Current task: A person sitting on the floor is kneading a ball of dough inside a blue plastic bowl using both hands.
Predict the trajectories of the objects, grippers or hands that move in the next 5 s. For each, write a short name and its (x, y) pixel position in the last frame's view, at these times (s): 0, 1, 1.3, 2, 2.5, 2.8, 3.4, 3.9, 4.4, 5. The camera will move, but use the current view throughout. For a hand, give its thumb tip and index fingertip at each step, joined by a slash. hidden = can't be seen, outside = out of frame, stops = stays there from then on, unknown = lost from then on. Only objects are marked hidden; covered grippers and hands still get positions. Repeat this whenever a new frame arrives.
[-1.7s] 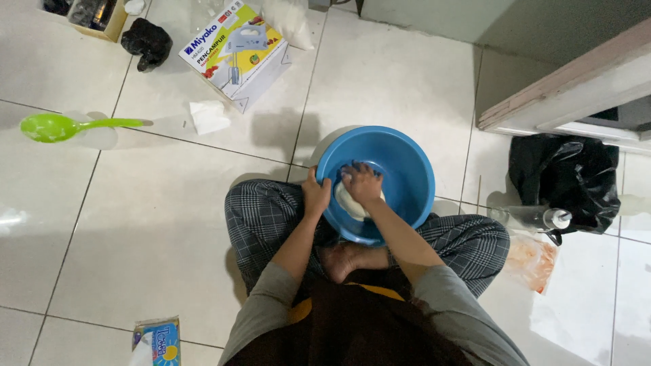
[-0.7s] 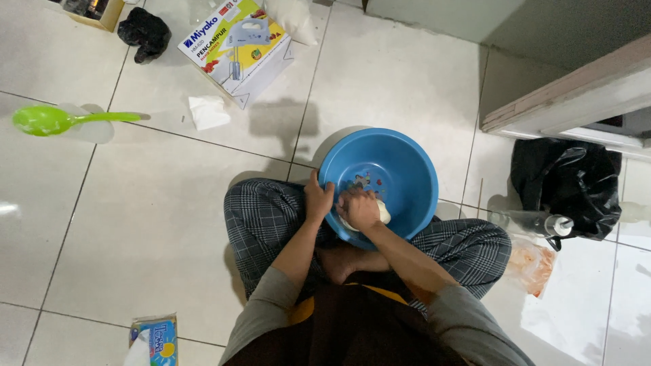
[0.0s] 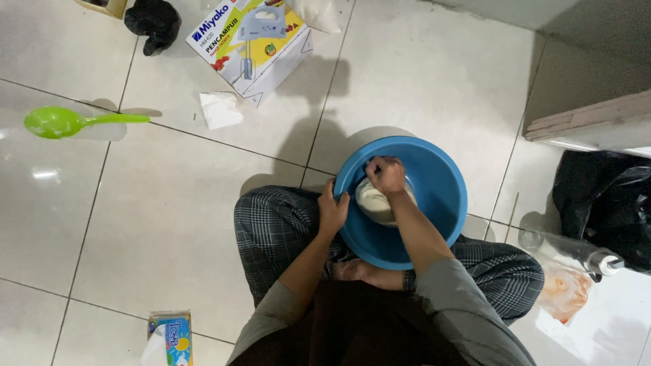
white dough ball: (384, 199) (378, 233) (391, 233) (386, 227) (375, 232) (379, 223) (376, 205) (379, 200) (380, 214) (373, 247)
right hand: (367, 165)/(374, 170) (373, 248)/(377, 220) (382, 235)/(399, 216) (399, 211)/(404, 212) (347, 229)/(356, 220) (348, 219)/(354, 211) (355, 176)/(360, 181) (364, 166)/(367, 172) (364, 188)/(364, 181) (373, 230)/(381, 242)

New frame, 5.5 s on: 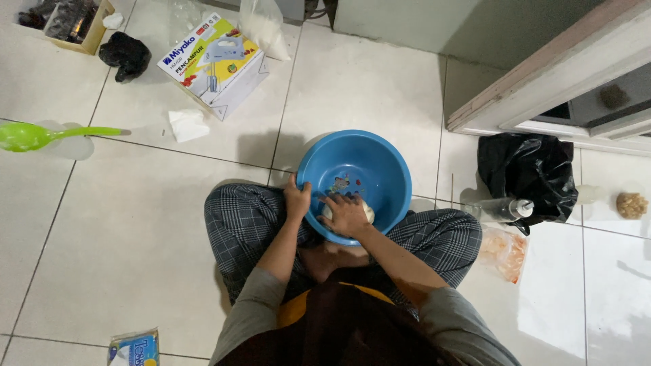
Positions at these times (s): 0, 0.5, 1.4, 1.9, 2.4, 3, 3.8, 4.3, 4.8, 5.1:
white dough ball: (349, 213) (349, 209) (346, 195) (350, 205) (338, 206) (332, 207) (336, 204) (341, 201) (349, 205) (349, 200)
blue plastic bowl: (354, 187) (357, 190) (360, 192) (357, 193) (347, 191) (356, 191) (357, 202) (359, 205) (357, 200) (358, 200)
left hand: (307, 181)/(297, 171) (308, 183)/(301, 175) (311, 187)/(301, 180) (308, 194)/(300, 186) (303, 206)/(292, 201) (313, 176)/(294, 177) (310, 187)/(297, 179) stops
right hand: (320, 216)/(325, 200) (320, 201)/(326, 198) (334, 158)/(336, 169) (335, 178)/(341, 172) (363, 182)/(360, 193) (325, 214)/(325, 197) (328, 197)/(328, 186) (329, 185)/(335, 176) (346, 192)/(352, 182) (353, 192)/(366, 181)

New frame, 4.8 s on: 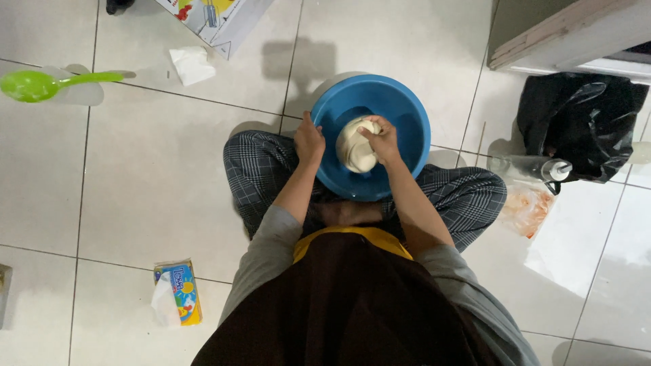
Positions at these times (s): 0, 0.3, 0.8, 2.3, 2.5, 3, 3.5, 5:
white dough ball: (359, 143) (360, 137) (354, 150) (353, 127) (353, 128) (359, 159) (362, 155) (358, 142)
right hand: (356, 128)/(364, 117) (365, 129)/(380, 115) (343, 130)/(359, 124) (337, 112)/(348, 107) (337, 121)/(340, 108) (333, 160)/(343, 148) (334, 168)/(336, 150) (360, 149)/(360, 130)

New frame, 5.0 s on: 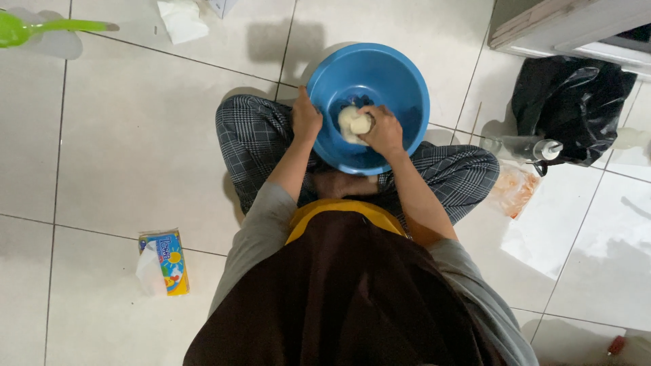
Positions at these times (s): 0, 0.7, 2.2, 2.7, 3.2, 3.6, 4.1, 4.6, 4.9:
white dough ball: (356, 125) (350, 116) (345, 127) (348, 142) (365, 111) (360, 133) (364, 143) (363, 139) (364, 131)
blue plastic bowl: (367, 109) (367, 109) (367, 121) (369, 117) (366, 115) (370, 121) stops
left hand: (314, 104)/(301, 84) (315, 112)/(306, 97) (314, 113)/(305, 105) (317, 110)/(304, 99) (312, 111)/(300, 98) (316, 117)/(303, 104) (315, 117)/(307, 105) (316, 119)/(310, 108) (318, 117)/(314, 108)
right hand: (358, 133)/(359, 112) (373, 73)/(367, 72) (345, 89)/(352, 95) (339, 149)/(348, 126) (355, 138)/(356, 115) (380, 86)/(375, 93) (341, 143)/(340, 136) (336, 143)/(344, 130) (334, 122)/(341, 115)

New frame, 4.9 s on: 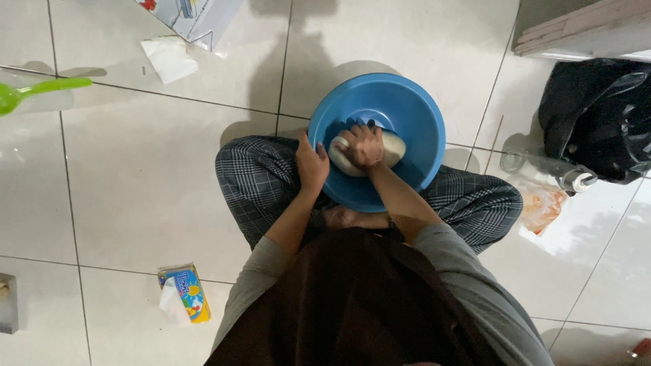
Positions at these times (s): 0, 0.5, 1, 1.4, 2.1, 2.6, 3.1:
white dough ball: (367, 151) (367, 141) (368, 148) (365, 149) (347, 160) (355, 154) (359, 145)
left hand: (317, 143)/(312, 133) (318, 139)/(309, 127) (320, 142)/(307, 128) (319, 142)/(307, 128) (321, 147)/(311, 133) (318, 147)/(311, 136) (320, 150)/(318, 146)
right hand: (335, 145)/(342, 136) (335, 120)/(348, 111) (393, 152)/(400, 118) (378, 158)/(397, 132) (330, 161)/(346, 160) (334, 146)/(331, 142) (344, 110)/(353, 120)

